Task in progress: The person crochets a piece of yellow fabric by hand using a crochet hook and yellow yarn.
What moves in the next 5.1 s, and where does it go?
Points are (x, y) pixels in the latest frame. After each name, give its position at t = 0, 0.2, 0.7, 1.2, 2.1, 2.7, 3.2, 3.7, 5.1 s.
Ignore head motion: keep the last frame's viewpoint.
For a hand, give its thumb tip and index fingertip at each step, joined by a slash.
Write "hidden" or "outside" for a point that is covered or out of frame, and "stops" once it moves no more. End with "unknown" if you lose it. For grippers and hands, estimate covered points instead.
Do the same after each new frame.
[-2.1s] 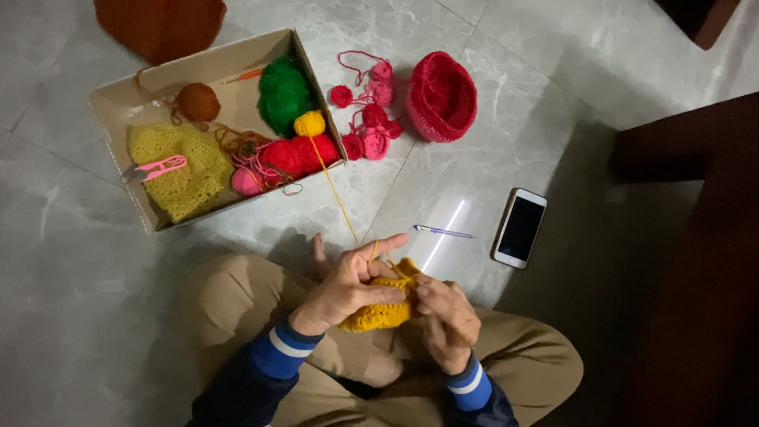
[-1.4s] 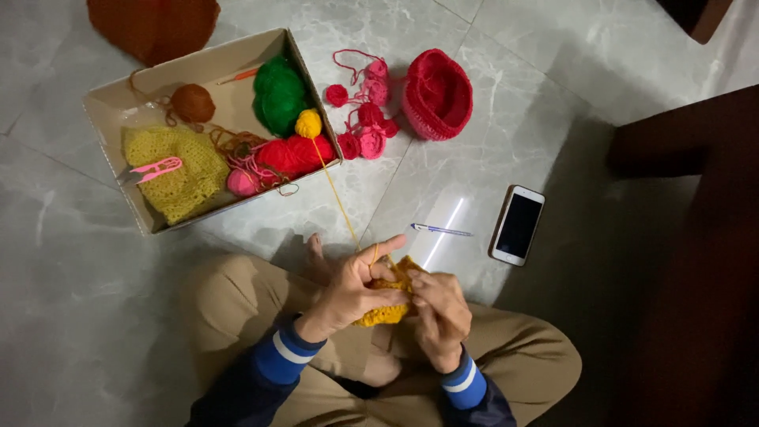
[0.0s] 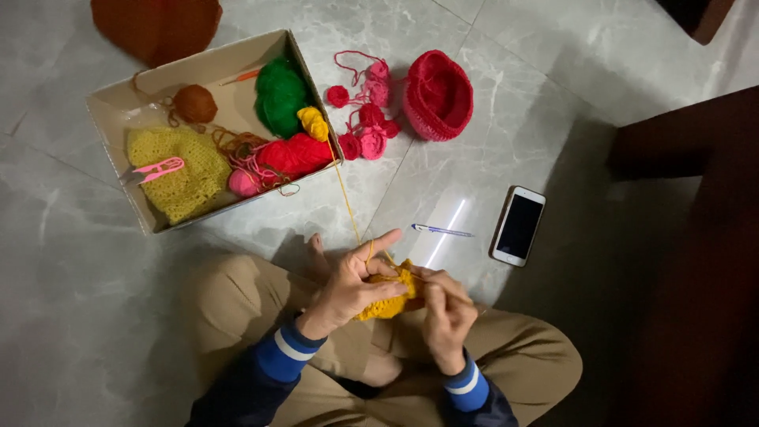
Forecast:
yellow crocheted fabric piece: (389, 297) (386, 296) (392, 301) (391, 307) (390, 316) (391, 330) (393, 302) stops
golden crochet hook: (422, 278) (416, 282) (453, 295) (467, 291) (450, 285) (455, 306) (432, 293) (446, 295) (452, 311)
left hand: (399, 292)/(399, 232) (401, 289)/(390, 225) (395, 291)/(404, 228) (384, 294)/(408, 243) (393, 311)/(413, 248) (380, 321)/(419, 265) (402, 298)/(398, 228) (393, 300)/(406, 245) (390, 290)/(400, 254)
right hand: (430, 286)/(419, 285) (406, 283)/(406, 268) (444, 290)/(436, 281) (468, 288)/(458, 287) (460, 281)/(447, 280) (454, 303)/(446, 303) (436, 295)/(428, 290) (436, 298)/(439, 286) (445, 304)/(429, 302)

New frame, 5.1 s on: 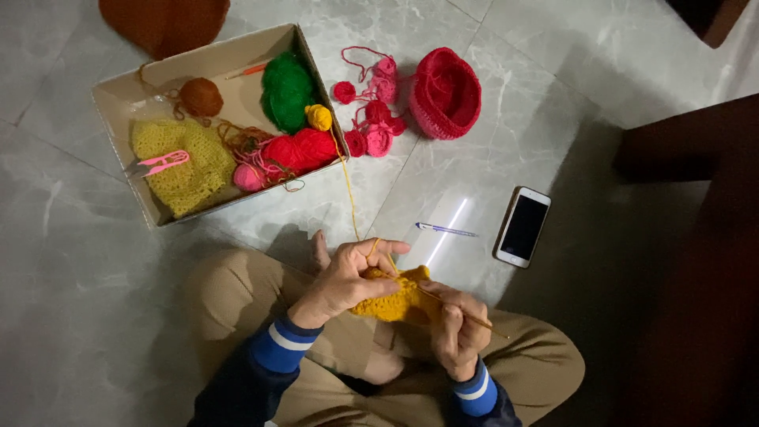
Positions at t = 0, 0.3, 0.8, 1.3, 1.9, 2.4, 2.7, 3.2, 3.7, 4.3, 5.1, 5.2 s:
yellow crocheted fabric piece: (397, 299) (399, 294) (403, 304) (407, 290) (401, 278) (393, 285) (394, 290) (398, 292) (398, 287) (398, 273) (400, 263) (400, 266)
golden crochet hook: (457, 310) (445, 310) (450, 289) (453, 292) (432, 315) (441, 307) (454, 298) (458, 285) (454, 290) (432, 319) (454, 295) (462, 294)
left hand: (394, 288)/(405, 252) (395, 282)/(401, 257) (400, 288)/(411, 244) (392, 279)/(398, 253) (402, 293)/(377, 211) (393, 283)/(389, 219) (388, 278)/(393, 231) (390, 279)/(398, 239) (391, 276)/(393, 257) (397, 280)/(376, 205) (392, 273)/(378, 206) (395, 279)/(387, 212)
right hand: (450, 303)/(433, 301) (435, 301)/(437, 299) (427, 294)/(435, 286) (457, 290)/(452, 285) (418, 300)/(419, 289) (433, 300)/(427, 292) (449, 293)/(442, 286) (464, 280)/(452, 282) (453, 286)/(442, 279) (420, 314)/(416, 295) (457, 295)/(451, 289) (462, 289)/(453, 287)

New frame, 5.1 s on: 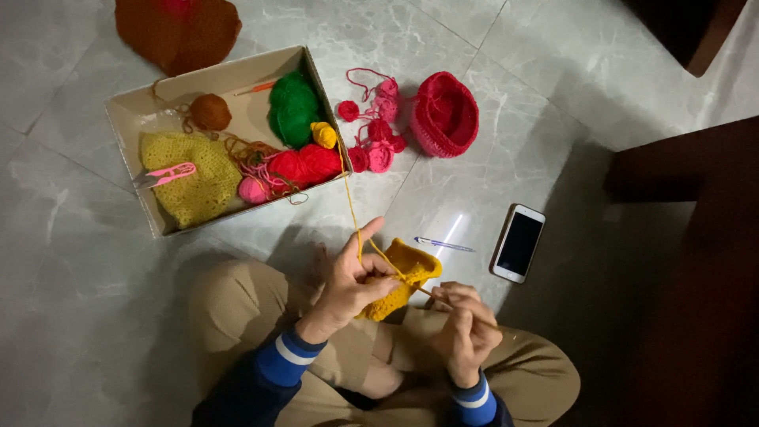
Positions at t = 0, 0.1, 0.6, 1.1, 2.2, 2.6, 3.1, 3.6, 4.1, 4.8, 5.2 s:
yellow crocheted fabric piece: (402, 276) (402, 279) (401, 304) (405, 313) (400, 311) (386, 315) (397, 313) (395, 302) (393, 309) (397, 305) (388, 317)
golden crochet hook: (455, 308) (463, 308) (453, 304) (451, 292) (441, 307) (434, 308) (468, 305) (421, 298) (445, 315) (436, 306) (426, 306)
left hand: (394, 286)/(382, 221) (398, 292)/(391, 227) (406, 315)/(414, 242) (401, 303)/(383, 219) (400, 300)/(403, 244) (400, 309)/(398, 235) (395, 299)/(402, 250) (407, 303)/(400, 243) (400, 306)/(404, 242) (405, 305)/(400, 242) (404, 316)/(408, 242)
right hand: (458, 309)/(452, 303) (462, 303)/(454, 301) (442, 302)/(437, 301) (452, 290)/(443, 287) (438, 312)/(442, 309) (433, 320)/(429, 307) (470, 300)/(464, 300) (420, 307)/(418, 294) (444, 316)/(436, 304) (433, 311)/(432, 302) (426, 315)/(424, 302)

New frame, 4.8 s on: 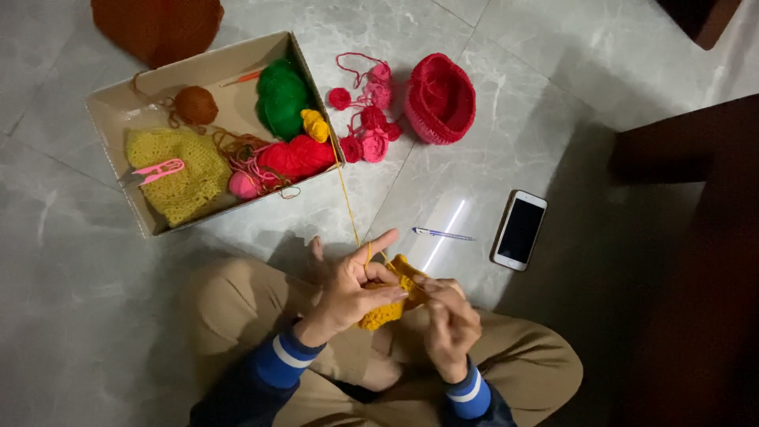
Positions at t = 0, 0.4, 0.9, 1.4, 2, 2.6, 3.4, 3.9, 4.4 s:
yellow crocheted fabric piece: (393, 297) (384, 309) (388, 312) (390, 316) (391, 307) (392, 292) (397, 298) (388, 305) (393, 304)
golden crochet hook: (432, 297) (422, 297) (462, 304) (463, 304) (445, 290) (432, 301) (439, 302) (447, 316) (447, 309)
left hand: (400, 297)/(395, 232) (399, 309)/(402, 232) (385, 303)/(406, 256) (393, 314)/(412, 254) (399, 302)/(405, 243) (393, 308)/(400, 241) (392, 284)/(396, 250) (388, 294)/(400, 252) (396, 302)/(404, 258)
right hand: (429, 302)/(427, 293) (422, 305)/(419, 293) (465, 303)/(458, 297) (464, 300)/(456, 298) (447, 288)/(439, 286) (433, 308)/(428, 289) (444, 306)/(446, 301) (447, 318)/(435, 308) (443, 305)/(438, 302)

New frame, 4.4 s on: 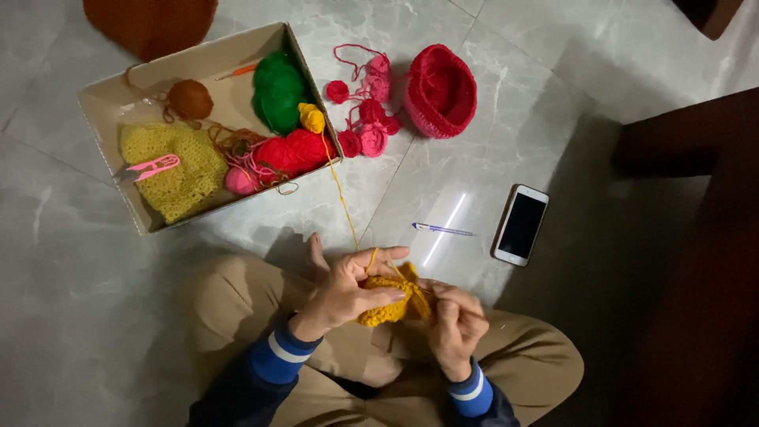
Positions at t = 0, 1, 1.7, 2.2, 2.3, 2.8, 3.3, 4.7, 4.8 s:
yellow crocheted fabric piece: (394, 299) (399, 299) (392, 288) (390, 301) (390, 301) (393, 308) (392, 322) (400, 307) (400, 301)
golden crochet hook: (448, 305) (452, 305) (419, 299) (461, 307) (463, 307) (463, 302) (462, 305) (460, 295) (455, 299)
left hand: (396, 298)/(405, 253) (388, 292)/(399, 250) (398, 298)/(397, 228) (388, 298)/(401, 258) (387, 300)/(403, 261) (399, 309)/(409, 250) (383, 314)/(414, 273) (388, 290)/(399, 242) (390, 285)/(397, 242)
right hand: (444, 300)/(439, 297) (462, 302)/(457, 303) (415, 306)/(408, 290) (458, 300)/(452, 301) (460, 299)/(453, 300) (466, 300)/(457, 297) (471, 303)/(460, 302) (459, 291)/(449, 290) (455, 294)/(448, 292)

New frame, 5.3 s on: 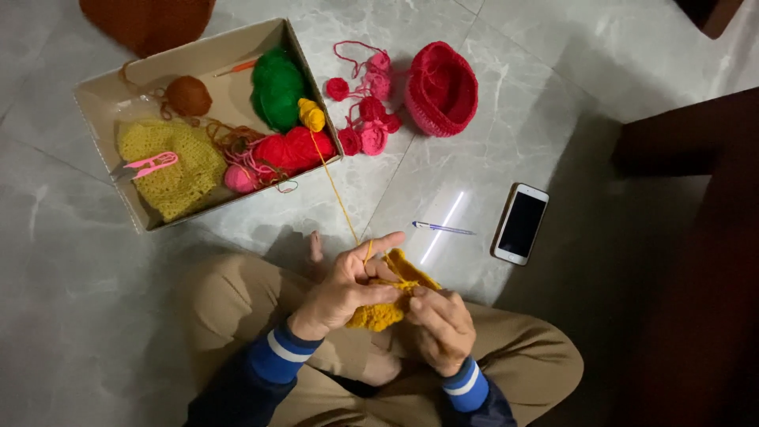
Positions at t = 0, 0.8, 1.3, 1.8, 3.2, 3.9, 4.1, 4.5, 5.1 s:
yellow crocheted fabric piece: (389, 295) (392, 285) (396, 281) (394, 288) (394, 308) stops
golden crochet hook: (417, 301) (434, 300) (415, 297) (456, 301) (467, 298) (461, 310) stops
left hand: (392, 296)/(401, 237) (404, 300)/(404, 240) (397, 301)/(396, 229) (390, 291)/(401, 241) (394, 303)/(410, 254) (400, 312)/(403, 233) (394, 307)/(411, 240) (398, 305)/(405, 229) (395, 290)/(404, 225)
right hand: (413, 313)/(412, 302) (423, 298)/(418, 293) (421, 310)/(415, 299) (467, 299)/(462, 295) (475, 297)/(462, 293) (454, 305)/(449, 305) (458, 312)/(445, 315) (457, 305)/(453, 305) (452, 310)/(443, 305)

